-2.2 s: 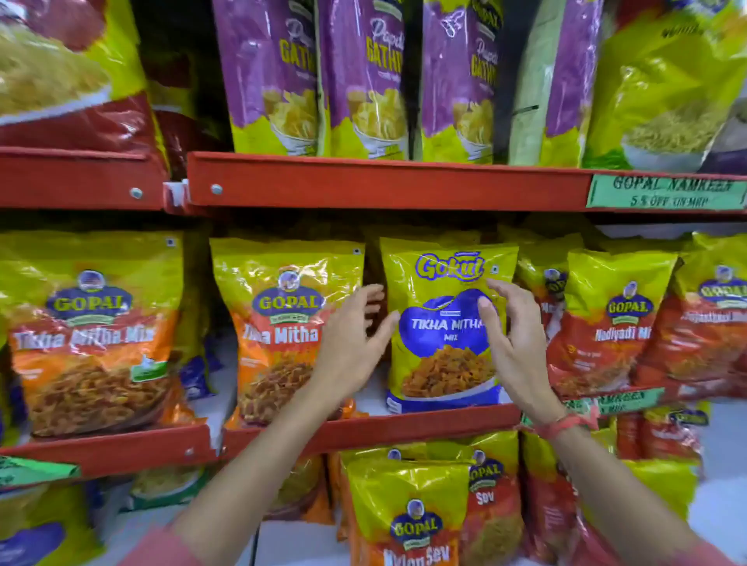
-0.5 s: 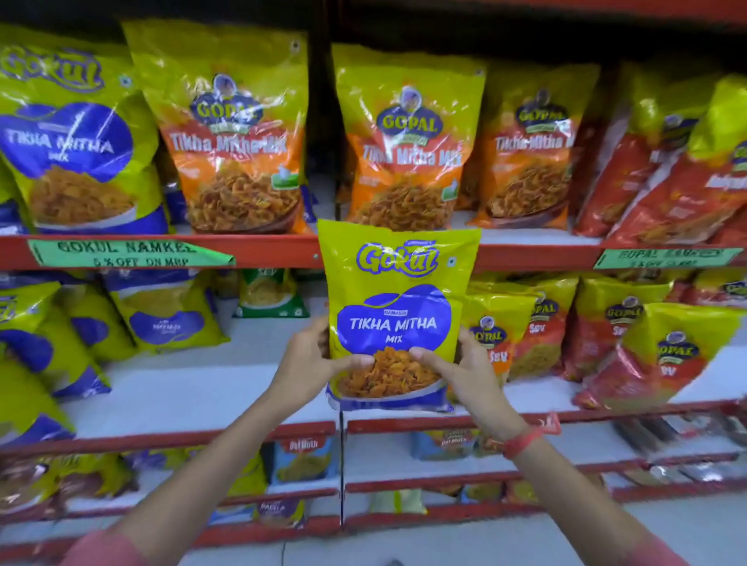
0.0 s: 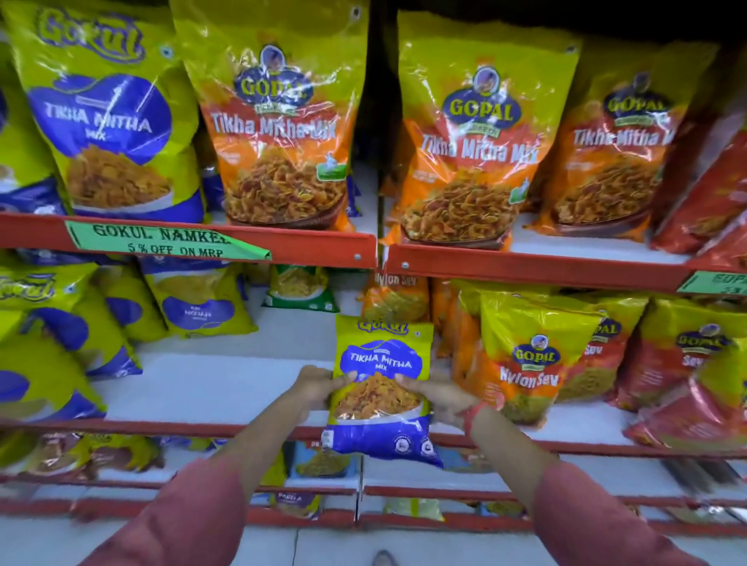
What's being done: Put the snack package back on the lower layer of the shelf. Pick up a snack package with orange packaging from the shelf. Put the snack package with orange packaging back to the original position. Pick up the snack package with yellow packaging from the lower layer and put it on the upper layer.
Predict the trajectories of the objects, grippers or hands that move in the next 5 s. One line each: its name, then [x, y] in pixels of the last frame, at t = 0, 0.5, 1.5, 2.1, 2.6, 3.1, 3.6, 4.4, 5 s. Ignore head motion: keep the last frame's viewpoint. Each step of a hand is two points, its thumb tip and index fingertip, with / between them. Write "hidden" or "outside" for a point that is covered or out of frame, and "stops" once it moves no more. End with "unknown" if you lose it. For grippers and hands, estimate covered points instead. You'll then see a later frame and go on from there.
yellow and blue Gokul Tikha Mitha Mix packet: [381, 387] [374, 363] [374, 363] [374, 363] [374, 363] [374, 363] [374, 363] [377, 388] [376, 386]
orange and yellow Gopal Tikha Mitha Mix packet: [278, 120] [278, 120] [281, 127] [378, 139] [680, 122] [640, 161] [627, 159] stops
left hand: [358, 379]/[346, 388] [319, 335]/[332, 374] [263, 193]/[241, 158] [338, 230]/[314, 176] [609, 207]/[601, 176] [615, 203]/[585, 194] [524, 228]/[526, 228] [368, 369]/[339, 391] [349, 379]/[356, 391]
right hand: [389, 380]/[393, 385] [411, 330]/[410, 348] [310, 202]/[319, 170] [413, 236]/[418, 194] [701, 217]/[705, 175] [669, 223]/[669, 197] [573, 238]/[583, 212] [382, 365]/[405, 390] [397, 383]/[394, 384]

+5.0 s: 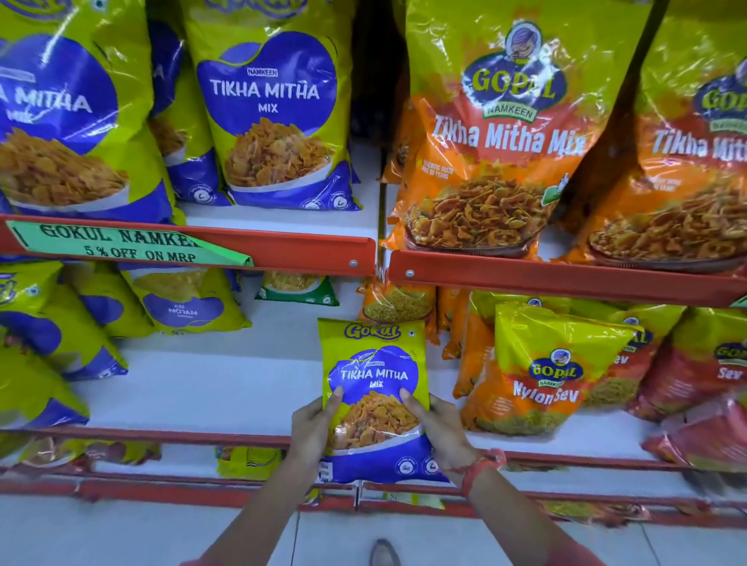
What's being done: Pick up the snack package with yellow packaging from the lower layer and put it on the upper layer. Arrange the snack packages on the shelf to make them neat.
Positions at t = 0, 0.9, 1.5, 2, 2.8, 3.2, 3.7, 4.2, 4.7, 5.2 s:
yellow and blue Gokul Tikha Mitha Mix packet: [376, 400] [285, 248] [254, 83] [246, 108] [257, 111] [266, 110] [262, 116] stops
orange and yellow Gopal Tikha Mitha Mix packet: [694, 142] [694, 142] [694, 142] [694, 142] [694, 142] [694, 142] [694, 142] [724, 155] outside [728, 163]
left hand: [346, 391]/[353, 405] [196, 304]/[213, 268] [196, 123]/[187, 78] outside [245, 129]/[192, 51] [255, 134]/[219, 67] [461, 82]/[466, 52] [740, 72]/[697, 9] outside [736, 178]/[732, 109]
right hand: [399, 395]/[396, 395] [364, 303]/[357, 265] [310, 133]/[307, 113] [322, 19]/outside [268, 143]/[295, 66] [276, 131]/[308, 73] [527, 155]/[521, 89] outside outside outside

